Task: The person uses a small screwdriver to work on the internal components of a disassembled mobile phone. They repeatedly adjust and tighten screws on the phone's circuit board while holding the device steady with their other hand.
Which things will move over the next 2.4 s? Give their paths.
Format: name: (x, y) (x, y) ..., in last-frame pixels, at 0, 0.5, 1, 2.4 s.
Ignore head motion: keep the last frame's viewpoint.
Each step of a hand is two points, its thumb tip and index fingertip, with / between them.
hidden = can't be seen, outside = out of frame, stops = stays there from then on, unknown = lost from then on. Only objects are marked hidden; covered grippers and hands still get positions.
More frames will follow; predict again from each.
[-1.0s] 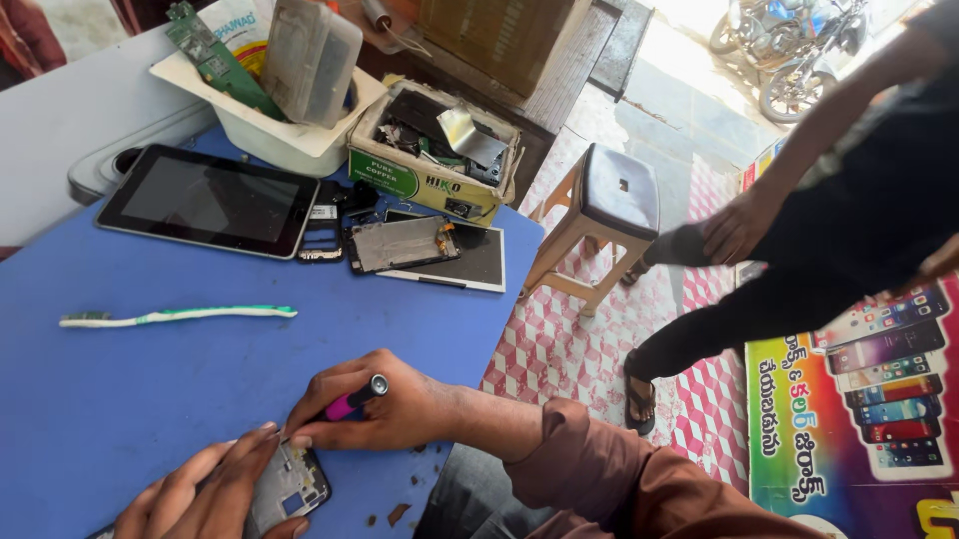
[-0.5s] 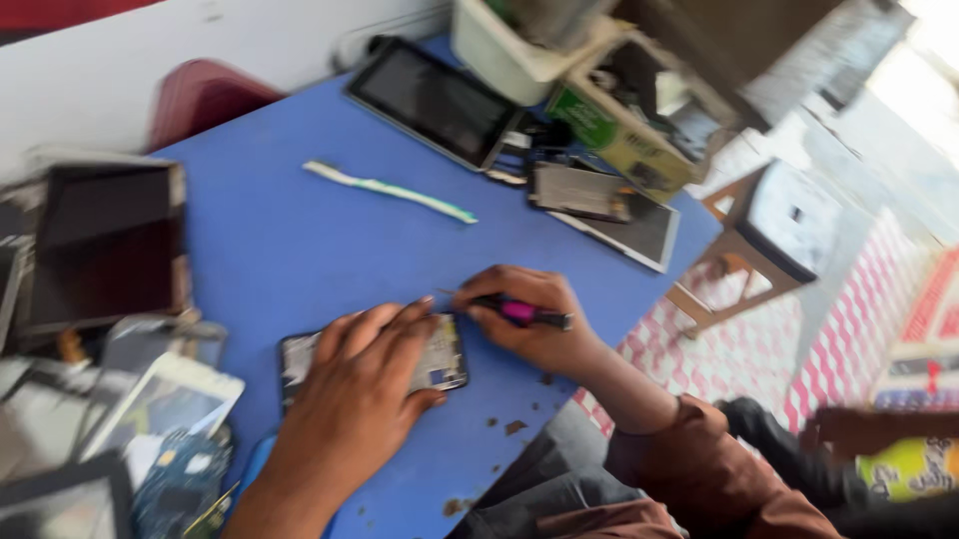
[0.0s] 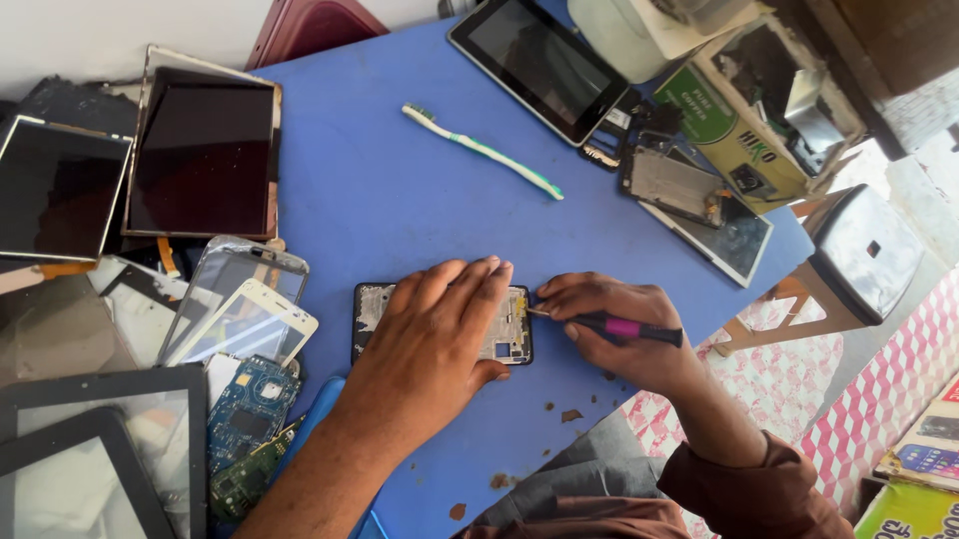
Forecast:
small black and pink screwdriver: (617, 326) (613, 333) (604, 345) (609, 346)
left hand: (508, 380)/(501, 273) (507, 379)/(502, 295) (499, 383)/(493, 295) (504, 381)/(502, 307)
right hand: (568, 329)/(559, 314) (560, 332)/(553, 319) (552, 342)/(542, 327) (560, 345)/(551, 333)

